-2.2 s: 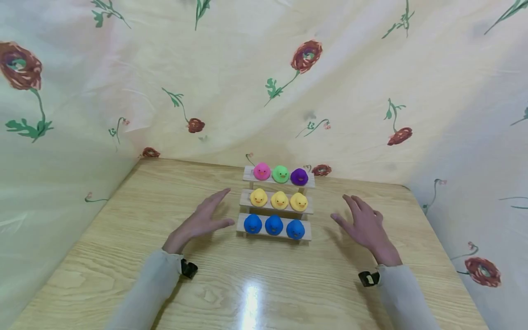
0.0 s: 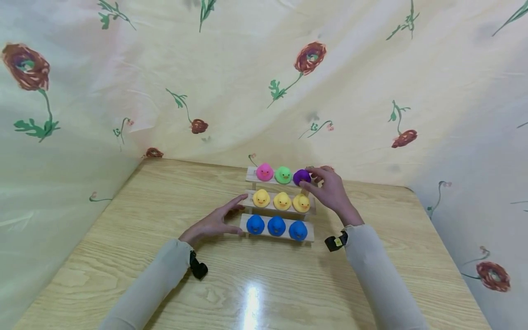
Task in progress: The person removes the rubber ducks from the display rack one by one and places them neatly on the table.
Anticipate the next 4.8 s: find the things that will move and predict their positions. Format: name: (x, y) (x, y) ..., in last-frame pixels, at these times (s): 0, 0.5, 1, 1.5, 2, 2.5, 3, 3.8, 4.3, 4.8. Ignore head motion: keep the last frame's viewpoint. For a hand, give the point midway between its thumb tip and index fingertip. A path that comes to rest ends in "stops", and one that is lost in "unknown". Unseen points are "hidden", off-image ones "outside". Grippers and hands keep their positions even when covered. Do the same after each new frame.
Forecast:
purple rubber duck: (302, 177) (311, 176) (328, 180) (329, 195) (325, 201) (323, 203) stops
right hand: (311, 177) (321, 176) (338, 181) (339, 195) (336, 201) (334, 204) (335, 206) (340, 193) (324, 175) (306, 170)

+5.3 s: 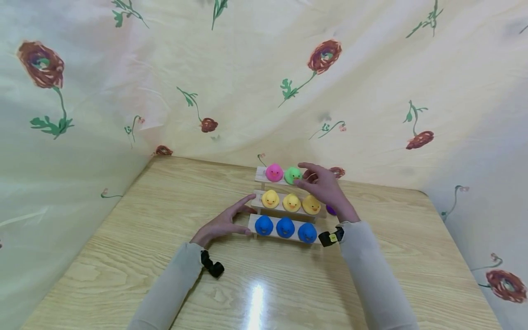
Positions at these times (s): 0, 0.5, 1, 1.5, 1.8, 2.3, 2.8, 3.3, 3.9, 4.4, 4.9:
green rubber duck: (293, 175) (293, 175) (299, 174) (310, 175) (320, 175) (338, 181) (348, 190) (351, 197) (350, 206) stops
right hand: (305, 174) (303, 175) (308, 174) (320, 174) (331, 175) (348, 180) (359, 189) (361, 198) (361, 207) stops

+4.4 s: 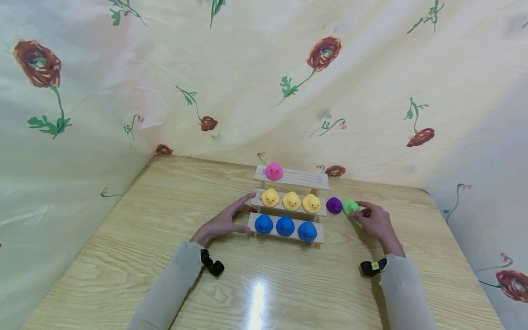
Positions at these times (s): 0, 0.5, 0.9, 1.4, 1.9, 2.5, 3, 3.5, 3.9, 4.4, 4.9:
right hand: (361, 209) (361, 208) (363, 202) (357, 189) (344, 178) (328, 168) (314, 167) (300, 167) (290, 170) (284, 171) (280, 173)

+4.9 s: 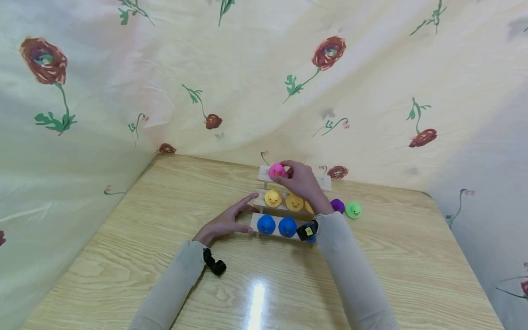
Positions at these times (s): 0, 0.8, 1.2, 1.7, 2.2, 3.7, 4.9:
pink rubber duck: (277, 171) (283, 171) (292, 170) (303, 171) (316, 174) (355, 190) (371, 205)
right hand: (284, 172) (289, 172) (298, 171) (310, 172) (323, 174) (362, 190) (380, 205)

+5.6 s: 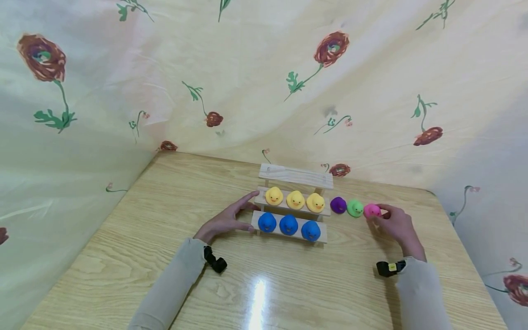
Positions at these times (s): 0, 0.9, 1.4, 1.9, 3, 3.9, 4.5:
right hand: (383, 212) (384, 210) (380, 200) (368, 193) (334, 199) (327, 200) (325, 202)

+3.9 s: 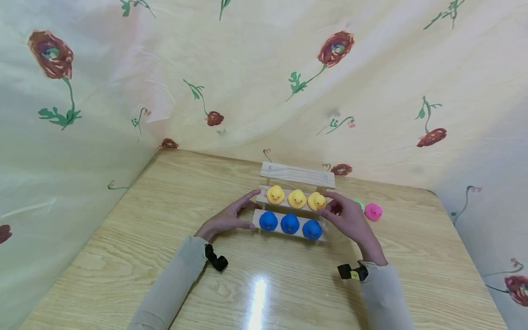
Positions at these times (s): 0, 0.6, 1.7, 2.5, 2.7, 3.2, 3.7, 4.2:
yellow rubber duck: (317, 201) (316, 202) (329, 203) (347, 210) (345, 213) (341, 216) stops
right hand: (328, 202) (327, 204) (340, 204) (358, 211) (356, 212) (352, 217) stops

